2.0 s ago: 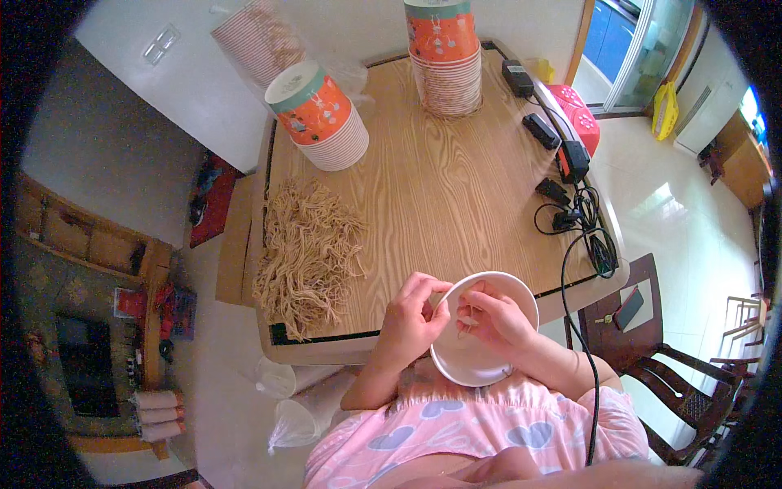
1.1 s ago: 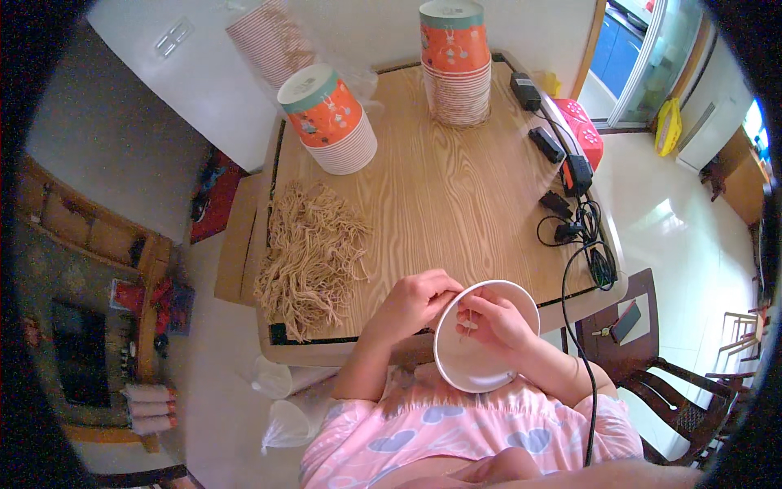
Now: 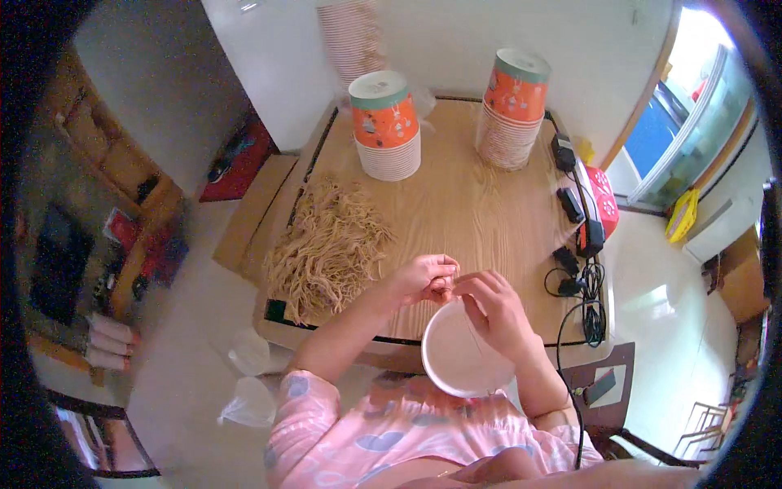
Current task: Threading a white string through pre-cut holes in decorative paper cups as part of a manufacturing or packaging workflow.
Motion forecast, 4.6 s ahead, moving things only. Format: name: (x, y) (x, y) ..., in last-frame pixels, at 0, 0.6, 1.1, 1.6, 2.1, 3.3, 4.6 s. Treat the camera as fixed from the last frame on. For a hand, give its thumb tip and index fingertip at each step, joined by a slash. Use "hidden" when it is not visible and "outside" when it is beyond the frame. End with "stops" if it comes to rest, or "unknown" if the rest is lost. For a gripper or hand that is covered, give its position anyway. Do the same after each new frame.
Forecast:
thin beige string: (452, 289) (463, 273) (465, 278) (471, 280) (452, 307) (451, 306) (445, 318)
left hand: (454, 265)/(456, 268) (457, 255)/(458, 256) (459, 261)/(458, 261) (471, 273)/(472, 271) (462, 259)/(463, 258) (461, 258)/(463, 257) (456, 258)/(455, 249)
right hand: (465, 301)/(458, 294) (466, 303)/(454, 291) (468, 311)/(451, 288) (473, 287)/(473, 280) (473, 272)/(474, 275) (470, 270)/(470, 265) (466, 268)/(468, 267)

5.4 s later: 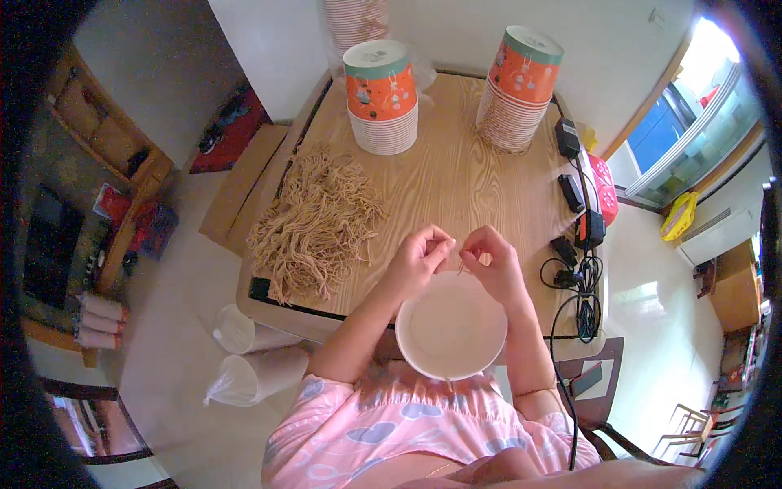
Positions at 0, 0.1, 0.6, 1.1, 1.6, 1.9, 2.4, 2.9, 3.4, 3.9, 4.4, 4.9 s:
left hand: (451, 243)/(454, 240) (454, 246)/(454, 249) (455, 241)/(452, 243) (455, 245)/(452, 249) (456, 242)/(455, 244) (456, 239)/(456, 243) (461, 241)/(461, 244) (464, 255)/(456, 253) stops

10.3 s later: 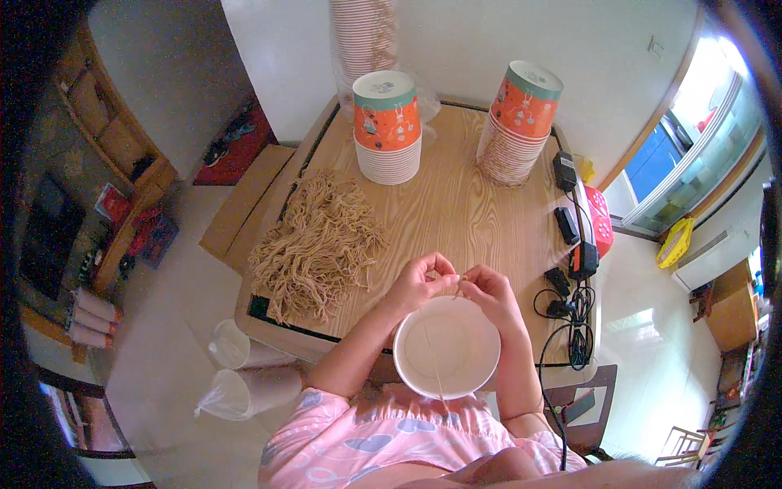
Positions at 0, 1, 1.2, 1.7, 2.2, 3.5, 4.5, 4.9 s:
left hand: (456, 280)/(452, 275) (458, 282)/(457, 280) (458, 284)/(457, 283) (462, 291)/(458, 289) (461, 286)/(458, 285) (452, 262)/(447, 266) (457, 280)/(452, 280) (456, 285)/(453, 284)
right hand: (463, 284)/(463, 286) (459, 285)/(464, 280) (460, 283)/(464, 279) (469, 277)/(474, 276) (475, 273)/(480, 265) (455, 297)/(458, 294) (464, 285)/(463, 290) (466, 281)/(467, 282)

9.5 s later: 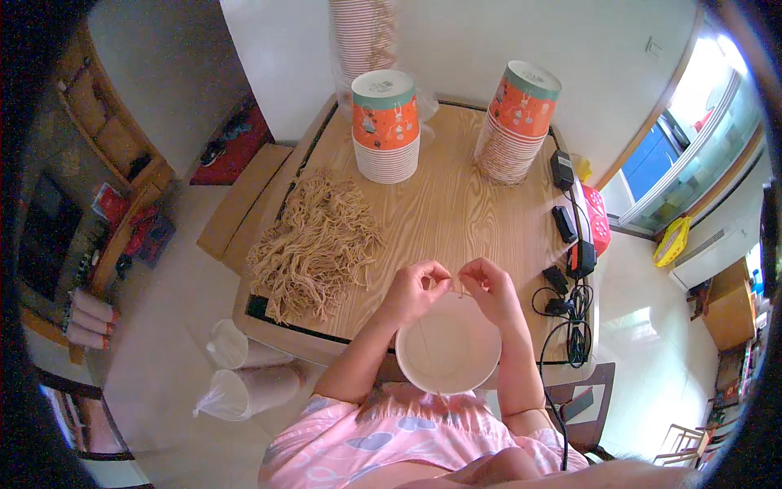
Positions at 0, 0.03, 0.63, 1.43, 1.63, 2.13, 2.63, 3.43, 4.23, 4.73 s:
paper cup with white interior: (448, 342) (448, 342) (448, 340) (448, 343) (448, 345) (449, 343) (448, 338) (450, 341) (447, 337) (483, 312)
thin beige string: (423, 325) (423, 325) (428, 321) (423, 328) (423, 328) (423, 323) (445, 288) (453, 286) (449, 282) (442, 285)
left hand: (448, 282)/(445, 280) (448, 282)/(445, 280) (449, 287)/(449, 280) (450, 273)/(447, 267) (456, 275)/(457, 269) (453, 270)/(452, 272) (452, 271)/(450, 272) (452, 283)/(450, 285) (443, 270)/(444, 272) (437, 284)/(438, 286)
right hand: (463, 278)/(462, 276) (463, 278)/(462, 276) (460, 282)/(461, 281) (459, 278)/(458, 275) (461, 272)/(459, 268) (459, 296)/(456, 285) (461, 305)/(464, 286) (468, 282)/(464, 279) (469, 281)/(470, 278) (455, 303)/(463, 297)

